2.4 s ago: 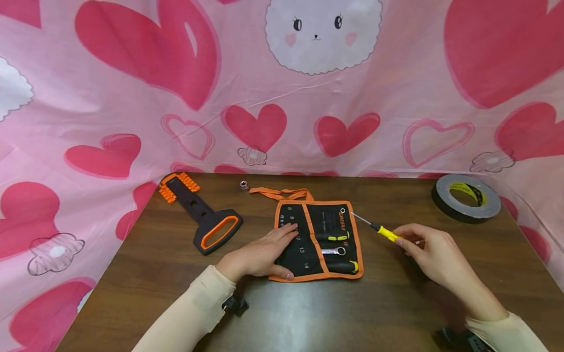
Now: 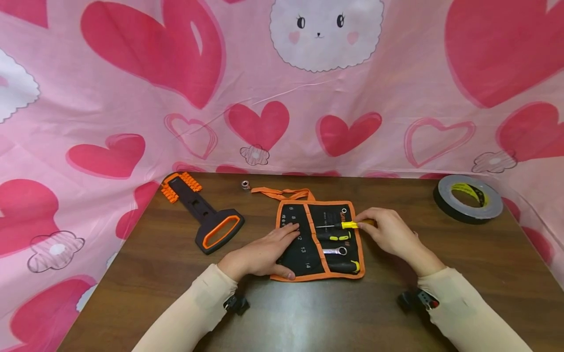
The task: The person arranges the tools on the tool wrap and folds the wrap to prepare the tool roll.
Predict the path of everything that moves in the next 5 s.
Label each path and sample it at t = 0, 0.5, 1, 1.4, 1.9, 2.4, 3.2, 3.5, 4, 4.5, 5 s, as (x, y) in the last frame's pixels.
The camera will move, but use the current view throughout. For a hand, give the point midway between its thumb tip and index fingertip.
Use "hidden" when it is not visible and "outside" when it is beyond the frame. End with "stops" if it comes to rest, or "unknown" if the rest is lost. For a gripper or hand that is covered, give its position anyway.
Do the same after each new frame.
yellow-handled screwdriver: (346, 225) (342, 224) (333, 226) (331, 225) (328, 226) (326, 226) stops
right hand: (357, 226) (354, 227) (348, 226) (345, 225) (344, 225) (341, 225) (337, 227) (335, 227) (333, 227) (338, 225) (349, 226)

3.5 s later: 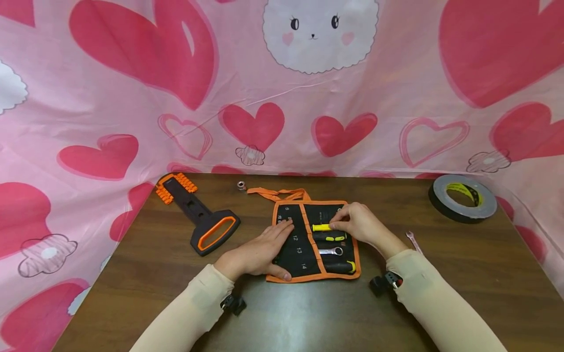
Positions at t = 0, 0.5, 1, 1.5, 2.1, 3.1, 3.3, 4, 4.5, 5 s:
right hand: (331, 227) (329, 228) (333, 225) (344, 226) (358, 233) (384, 245) (390, 246) (410, 257) (419, 265) (417, 270)

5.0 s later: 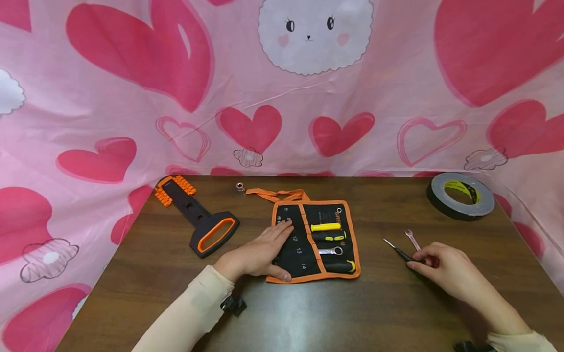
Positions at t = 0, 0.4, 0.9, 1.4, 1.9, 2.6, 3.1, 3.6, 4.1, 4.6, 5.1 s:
thin black screwdriver: (404, 254) (401, 253) (398, 248) (396, 243) (389, 237) (370, 226) (354, 219) (344, 218) (337, 216) (330, 217) (327, 218)
right hand: (416, 268) (416, 266) (412, 260) (407, 253) (400, 245) (378, 232) (362, 225) (350, 220) (344, 219) (336, 218) (334, 216)

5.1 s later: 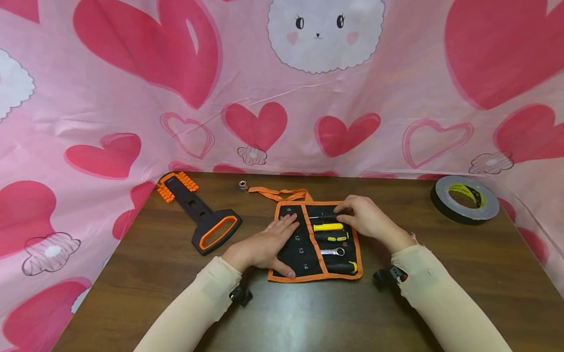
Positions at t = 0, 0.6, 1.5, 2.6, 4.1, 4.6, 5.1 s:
thin black screwdriver: (330, 218) (327, 219) (322, 219) stops
right hand: (337, 217) (334, 218) (330, 216) (323, 218) (330, 215) (338, 218) (351, 225)

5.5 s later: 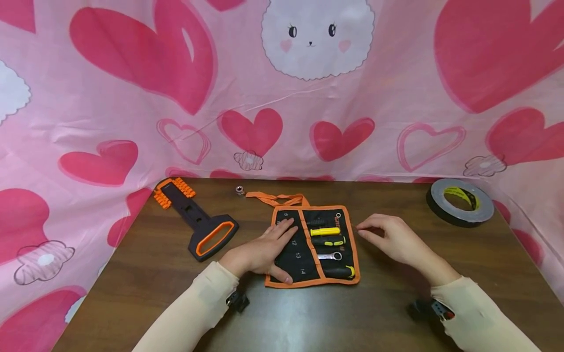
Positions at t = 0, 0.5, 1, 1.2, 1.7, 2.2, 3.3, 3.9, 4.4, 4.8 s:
small silver wrench: (414, 247) (414, 247) (414, 247) (414, 247) (414, 247) (420, 260) (417, 261) (415, 251) (412, 242) (407, 238)
right hand: (360, 235) (375, 242) (390, 249) (398, 255) (418, 267) (427, 274) (430, 277) (431, 265) (430, 258) (424, 252)

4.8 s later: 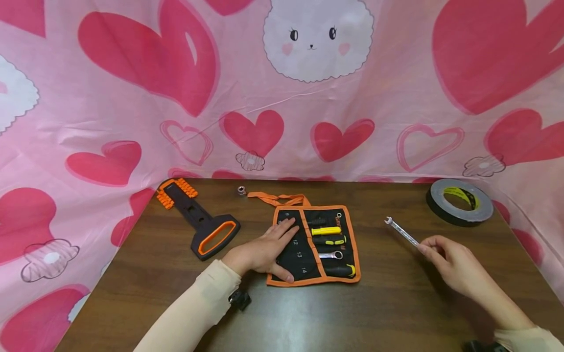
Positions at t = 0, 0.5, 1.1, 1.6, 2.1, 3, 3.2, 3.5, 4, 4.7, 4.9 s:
small silver wrench: (406, 236) (398, 227) (385, 227) (375, 224) (364, 221) (347, 216) (343, 215) (337, 214) (329, 214) (325, 215) (324, 215)
right hand: (424, 251) (416, 239) (404, 236) (393, 231) (382, 226) (362, 219) (358, 217) (352, 216) (344, 213) (337, 215) (337, 215)

